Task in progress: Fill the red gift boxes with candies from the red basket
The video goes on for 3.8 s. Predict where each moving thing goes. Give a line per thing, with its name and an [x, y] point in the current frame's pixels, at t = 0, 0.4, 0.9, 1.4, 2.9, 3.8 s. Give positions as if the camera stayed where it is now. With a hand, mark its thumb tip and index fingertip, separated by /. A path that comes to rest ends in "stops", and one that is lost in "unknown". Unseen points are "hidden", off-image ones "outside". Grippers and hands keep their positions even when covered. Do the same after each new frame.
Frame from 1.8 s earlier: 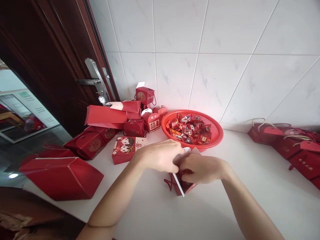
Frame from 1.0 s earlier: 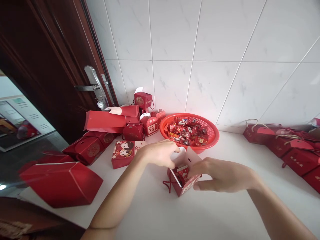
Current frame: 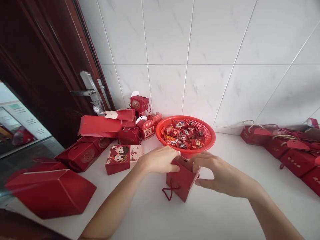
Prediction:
red gift box with cream label and cord handles: [182, 180] [182, 181] [182, 181] [187, 183] [192, 187] [192, 188]
right hand: [197, 179]/[198, 179] [197, 188]/[195, 187] [188, 172]/[191, 165] [197, 175]/[189, 173] [197, 184]/[193, 178] [191, 174]/[194, 174]

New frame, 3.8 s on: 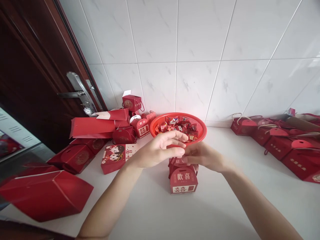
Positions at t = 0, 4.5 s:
red gift box with cream label and cord handles: [182, 177] [247, 133]
left hand: [184, 150]/[186, 142] [160, 158]/[167, 159]

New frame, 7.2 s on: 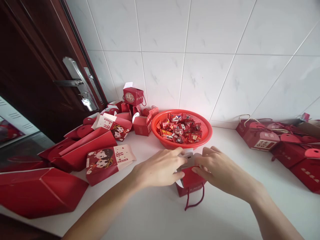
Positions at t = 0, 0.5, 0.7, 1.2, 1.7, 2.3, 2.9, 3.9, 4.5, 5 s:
red gift box with round gold emblem: [190, 178] [187, 176] [187, 174] [187, 184] [192, 184] [182, 177] [179, 174] [174, 172] stops
left hand: [183, 172]/[185, 172] [178, 169]/[180, 167] [176, 172]/[182, 163] [177, 180]/[181, 165] [185, 190]/[181, 174] [185, 182]/[168, 170] [183, 181]/[168, 171] [183, 138]/[184, 139] [183, 140]/[184, 138] [189, 137]/[188, 136]
right hand: [195, 164]/[198, 173] [186, 165]/[190, 167] [192, 160]/[200, 167] [197, 179]/[187, 181] [203, 188]/[203, 173] [196, 169]/[185, 159] [189, 158]/[195, 160] [197, 116]/[199, 125] [194, 117]/[195, 121] [198, 117]/[198, 119]

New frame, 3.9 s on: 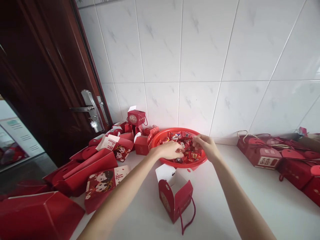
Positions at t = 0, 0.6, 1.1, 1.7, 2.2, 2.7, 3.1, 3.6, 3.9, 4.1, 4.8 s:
handful of red wrapped candies: hidden [195, 140] [198, 140] [199, 137] [203, 137] [203, 138] [204, 138] [203, 139] [200, 138] [201, 138] [203, 138]
left hand: [183, 157]/[183, 159] [183, 160]/[185, 158] [190, 156]/[188, 155] [191, 144]/[194, 146] [187, 162]/[191, 158] [188, 152]/[188, 151] [188, 144]/[185, 143] [193, 142]/[192, 139] [196, 142]/[196, 136] [197, 139]/[197, 136] [188, 149]/[189, 149]
right hand: [192, 136]/[196, 144] [192, 136]/[194, 140] [196, 136]/[197, 137] [195, 134]/[196, 135] [197, 134]/[200, 136] unknown

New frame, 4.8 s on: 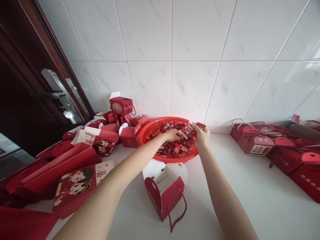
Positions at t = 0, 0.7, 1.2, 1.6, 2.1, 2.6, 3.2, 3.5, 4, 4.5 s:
handful of red wrapped candies: [196, 128] [195, 127] [190, 127] [190, 128] [190, 127] [189, 126] [190, 128] [192, 130] [192, 131] [190, 132]
left hand: [181, 139]/[182, 139] [181, 142]/[182, 140] [184, 128]/[186, 130] [185, 130]/[185, 130] [187, 128]/[189, 129] [182, 124]/[185, 121] [175, 122]/[181, 120] [171, 137]/[176, 139] [172, 128]/[174, 127] [181, 127]/[182, 121]
right hand: [191, 123]/[193, 125] [190, 123]/[193, 125] [185, 123]/[186, 125] [188, 123]/[190, 125] [186, 123]/[188, 124] [188, 120]/[188, 124] [184, 128]/[187, 126] [187, 129]/[188, 126] stops

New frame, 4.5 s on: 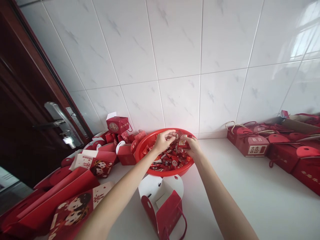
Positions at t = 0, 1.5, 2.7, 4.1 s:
left hand: [176, 138]/[176, 132] [174, 152]/[175, 153] [167, 140]/[170, 137] [166, 141]/[172, 140]

